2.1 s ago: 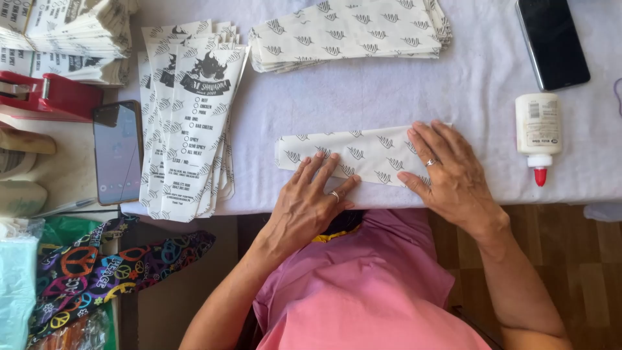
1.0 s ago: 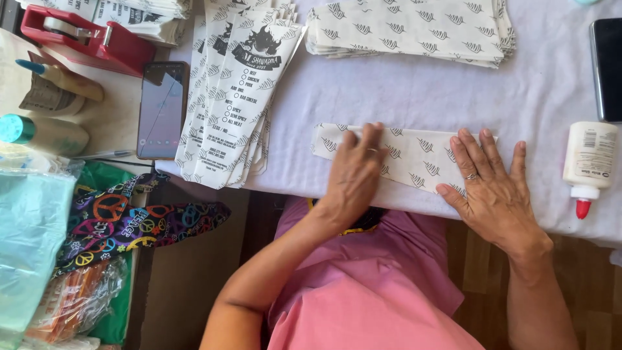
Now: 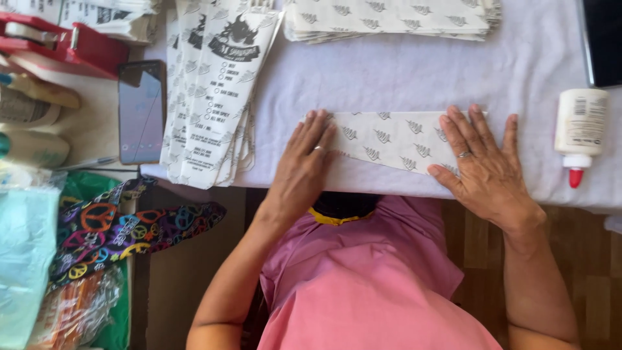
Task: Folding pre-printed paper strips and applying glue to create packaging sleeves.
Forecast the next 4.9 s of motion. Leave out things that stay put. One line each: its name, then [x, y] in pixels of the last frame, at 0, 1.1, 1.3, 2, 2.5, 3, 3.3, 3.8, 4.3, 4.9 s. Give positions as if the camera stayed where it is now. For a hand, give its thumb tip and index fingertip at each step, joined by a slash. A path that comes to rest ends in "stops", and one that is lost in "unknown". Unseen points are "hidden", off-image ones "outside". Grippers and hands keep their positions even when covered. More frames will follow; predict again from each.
white glue bottle with red tip: [581, 129] [581, 129] [581, 129] [581, 129] [573, 124] outside outside [591, 150] [593, 153] [601, 158]
printed paper sleeve: [394, 140] [402, 138] [403, 137] [399, 136] [397, 115] [402, 100] [401, 100] [402, 96] [397, 103] [396, 104]
left hand: [332, 151]/[334, 122] [375, 156]/[352, 105] [375, 157]/[372, 113] [374, 155]/[376, 115] [378, 146]/[377, 126] [380, 127]/[380, 118] [373, 126]/[373, 125] [367, 106]/[356, 110] [348, 128]/[385, 113] [368, 124]/[396, 111]
right hand: [432, 170]/[445, 117] [427, 175]/[464, 109] [377, 199]/[404, 113] [407, 219]/[442, 151] [572, 139]/[618, 121] outside [607, 171]/outside [591, 158]/[618, 142] [588, 159]/[621, 147] [604, 164]/[621, 152]

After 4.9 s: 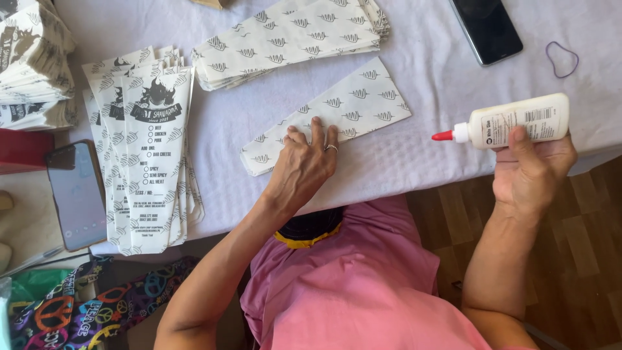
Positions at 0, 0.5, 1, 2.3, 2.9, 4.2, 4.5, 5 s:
white glue bottle with red tip: [512, 122] [438, 112] [480, 98] [299, 140] [465, 98] stops
left hand: [309, 143]/[330, 125] [313, 117]/[301, 133] [319, 109]/[311, 113] [318, 103]/[312, 109] [305, 147]/[306, 152] [380, 131]/[347, 85] [326, 161]/[268, 117] [372, 194]/[338, 133]
right hand: [515, 127]/[527, 113] [435, 119]/[461, 110] [477, 97]/[502, 95] [306, 146]/[318, 122] [469, 79]/[471, 67] [362, 110]/[355, 67] [363, 110]/[359, 64] [378, 99]/[377, 58]

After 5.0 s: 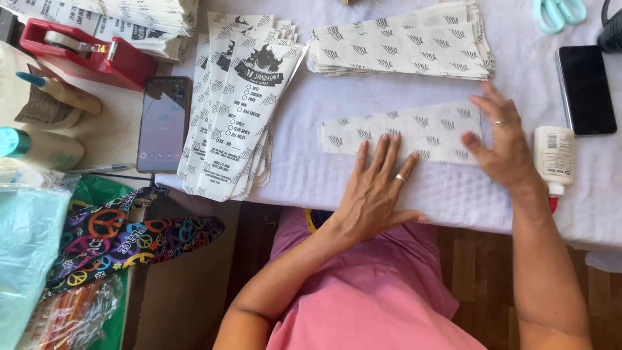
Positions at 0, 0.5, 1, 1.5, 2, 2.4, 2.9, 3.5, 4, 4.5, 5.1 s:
white glue bottle with red tip: [553, 160] [553, 160] [553, 160] [551, 168] [605, 158] [563, 160] stops
printed paper sleeve: [403, 133] [274, 109] [239, 112] stops
printed paper sleeve: [398, 44] [400, 44] [393, 137] [404, 140] [403, 136] [409, 133] [403, 135] stops
left hand: [427, 219]/[416, 152] [241, 121]/[222, 105] [320, 120]/[323, 112] [379, 160]/[379, 152] [373, 158]/[376, 150] [365, 153]/[358, 162] [360, 160]/[359, 156] [353, 158]/[358, 158] [353, 158]/[357, 158] [353, 159]/[358, 158] [372, 181]/[379, 159]
right hand: [462, 134]/[474, 97] [426, 88]/[422, 50] [411, 174]/[407, 140] [538, 167]/[561, 149] [613, 159]/outside [581, 143]/[590, 138] [469, 164]/[467, 158] [467, 160]/[466, 162] stops

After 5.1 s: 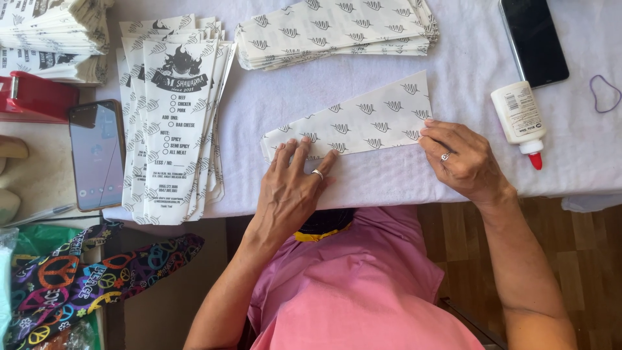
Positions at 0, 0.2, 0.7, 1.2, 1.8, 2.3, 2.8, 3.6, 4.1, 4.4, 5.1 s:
white glue bottle with red tip: [519, 118] [519, 118] [519, 118] [519, 118] [519, 118] [519, 118] [519, 118] [514, 118] [524, 124] [448, 130] [480, 125]
left hand: [331, 175]/[334, 151] [335, 180]/[335, 151] [335, 182]/[336, 150] [324, 169]/[322, 156] [337, 138]/[318, 128] [293, 155]/[264, 129] [293, 156]/[265, 129] [322, 161]/[321, 142] [310, 138]/[305, 142] [306, 129]/[302, 133] [305, 124]/[297, 131]
right hand: [425, 137]/[423, 142] [420, 136]/[422, 142] [389, 139]/[382, 121] [401, 146]/[396, 76] [401, 144]/[396, 75] [370, 156]/[388, 66] [399, 127]/[435, 61] [517, 124]/[546, 103] [512, 133]/[541, 121] [436, 142]/[468, 127] [470, 129]/[500, 127]

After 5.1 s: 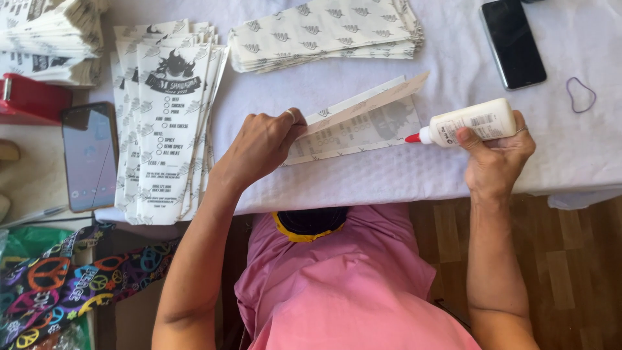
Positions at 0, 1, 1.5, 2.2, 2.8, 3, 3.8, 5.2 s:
white glue bottle with red tip: [467, 124] [459, 101] [493, 110] stops
left hand: [300, 125]/[292, 131] [314, 150]/[310, 150] [317, 158]/[314, 161] [323, 171]/[328, 155] [314, 175]/[321, 154] [301, 170]/[286, 167] [336, 198]/[310, 138] [334, 203]/[314, 141]
right hand: [458, 128]/[486, 126] [467, 97]/[470, 90] [410, 138]/[406, 142] [389, 143]/[386, 141] [378, 147]/[373, 85] [377, 148]/[374, 84] [372, 152]/[381, 77] [375, 190]/[380, 114]

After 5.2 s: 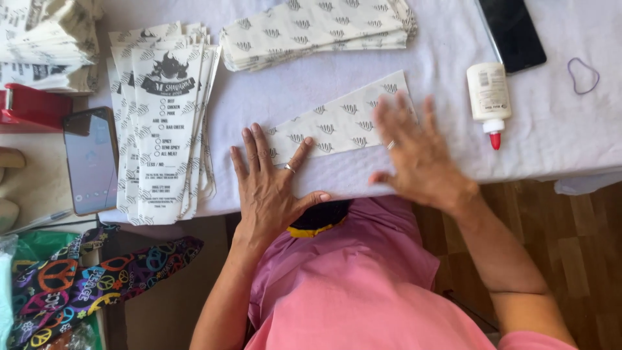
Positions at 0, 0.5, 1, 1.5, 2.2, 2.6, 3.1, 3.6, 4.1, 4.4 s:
white glue bottle with red tip: [489, 97] [489, 97] [506, 97] [492, 99] [469, 103] [489, 103] [483, 86] [438, 106] [474, 99] [397, 116]
printed paper sleeve: [333, 124] [339, 120] [340, 121] [309, 117] [164, 114] [160, 122] stops
printed paper sleeve: [314, 28] [314, 28] [314, 28] [314, 28] [334, 114] [340, 109] stops
left hand: [331, 197]/[308, 136] [326, 165]/[308, 135] [299, 149]/[307, 147] [265, 124]/[264, 116] [170, 140]/[160, 132] [316, 146]/[309, 130] [307, 131]/[304, 134] [298, 124]/[294, 129] [296, 121]/[292, 126] [291, 118]/[292, 126]
right hand: [371, 182]/[374, 106] [511, 100]/[518, 94] [505, 96]/[511, 91] [431, 46]/[432, 27] [365, 136]/[356, 124] [499, 99]/[520, 80] [498, 95]/[494, 77] [437, 114]/[466, 105] [473, 103]/[499, 99] [401, 125]/[426, 116]

